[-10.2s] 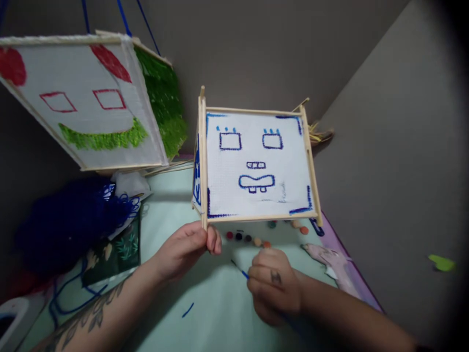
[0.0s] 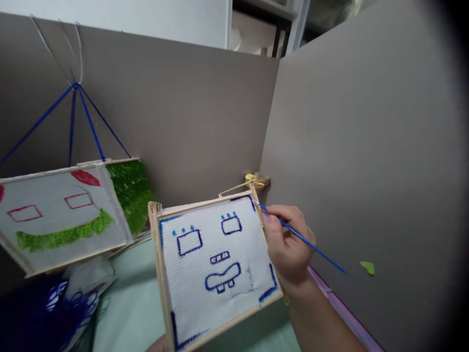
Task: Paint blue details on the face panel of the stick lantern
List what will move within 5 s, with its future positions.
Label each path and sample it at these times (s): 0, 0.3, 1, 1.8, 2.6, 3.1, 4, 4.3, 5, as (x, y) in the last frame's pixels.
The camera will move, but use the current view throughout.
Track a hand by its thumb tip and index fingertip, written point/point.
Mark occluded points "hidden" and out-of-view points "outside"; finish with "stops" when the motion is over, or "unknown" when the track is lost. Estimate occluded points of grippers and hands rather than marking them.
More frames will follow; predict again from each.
stick lantern with blue painted faces: hidden hidden (211, 230) (215, 224) (214, 225) (215, 225) (218, 234) (221, 249) (225, 259)
thin blue paintbrush: (300, 238) (328, 246) outside (270, 329) (253, 318) (254, 315) outside (295, 303) (240, 284)
right hand: (272, 218)/(267, 215) (296, 224)/(290, 223) outside (250, 320)/(244, 325) (236, 312)/(232, 313) (237, 313)/(232, 314) outside (258, 288)/(255, 281) (222, 275)/(214, 273)

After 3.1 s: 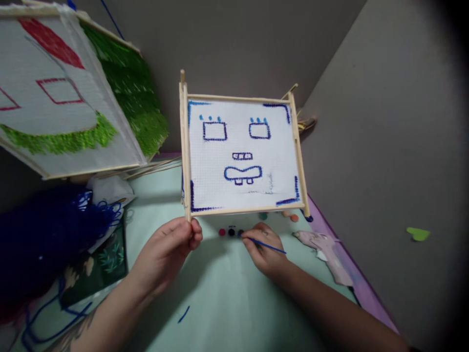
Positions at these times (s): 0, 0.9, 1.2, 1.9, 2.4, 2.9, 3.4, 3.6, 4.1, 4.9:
stick lantern with blue painted faces: (243, 156) (244, 169) (243, 186) (246, 196) stops
thin blue paintbrush: (262, 243) (315, 291) hidden (301, 223) (283, 222) (278, 222) (279, 224) (281, 225) (289, 229) (323, 229)
left hand: (193, 223)/(197, 232) (202, 237)/(206, 246) (210, 261)/(215, 265) (213, 279)/(222, 280) stops
right hand: (247, 239)/(241, 239) (320, 302)/(310, 290) (339, 234)/(346, 226) (266, 208)/(262, 205) (265, 216)/(250, 203) (262, 216)/(247, 203) (261, 217)/(248, 205) (261, 215)/(249, 207) (264, 220)/(252, 215) (291, 219)/(277, 206)

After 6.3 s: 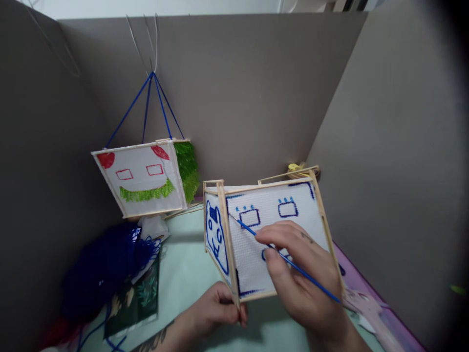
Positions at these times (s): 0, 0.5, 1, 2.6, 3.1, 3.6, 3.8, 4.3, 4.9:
stick lantern with blue painted faces: (264, 238) (264, 237) (263, 237) (257, 203) (250, 196) (246, 194) stops
thin blue paintbrush: (284, 258) (286, 262) (312, 261) hidden (294, 294) (286, 271) (278, 266) stops
left hand: (239, 316)/(247, 326) (240, 315)/(247, 326) (239, 316)/(247, 326) (222, 258)/(225, 267) (216, 233)/(217, 240) (209, 224)/(210, 232) stops
right hand: (271, 251)/(260, 245) (274, 254)/(263, 251) (294, 251)/(284, 250) unknown

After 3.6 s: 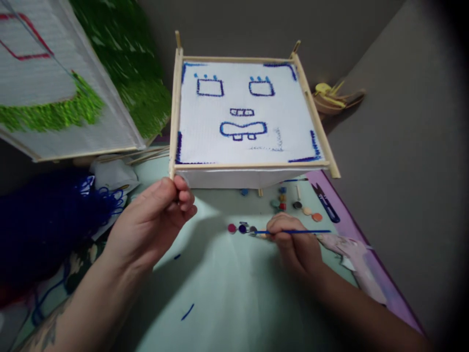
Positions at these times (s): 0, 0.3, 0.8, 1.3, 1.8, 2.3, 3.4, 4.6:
stick lantern with blue painted faces: (244, 119) (243, 119) (242, 119) (242, 119) (249, 118) (260, 170) (263, 202) (263, 200)
thin blue paintbrush: (286, 232) (275, 223) (269, 220) (272, 219) (337, 247) hidden hidden hidden
left hand: (174, 174)/(177, 187) (175, 176)/(176, 186) (174, 177)/(176, 187) (174, 178)/(177, 185) (186, 189)/(191, 195) (212, 258)/(221, 264) (222, 296)/(234, 289) (221, 293)/(232, 287)
right hand: (280, 234)/(270, 238) (268, 223)/(261, 229) (264, 220)/(259, 224) (266, 218)/(260, 223) (342, 252)/(313, 247) unknown

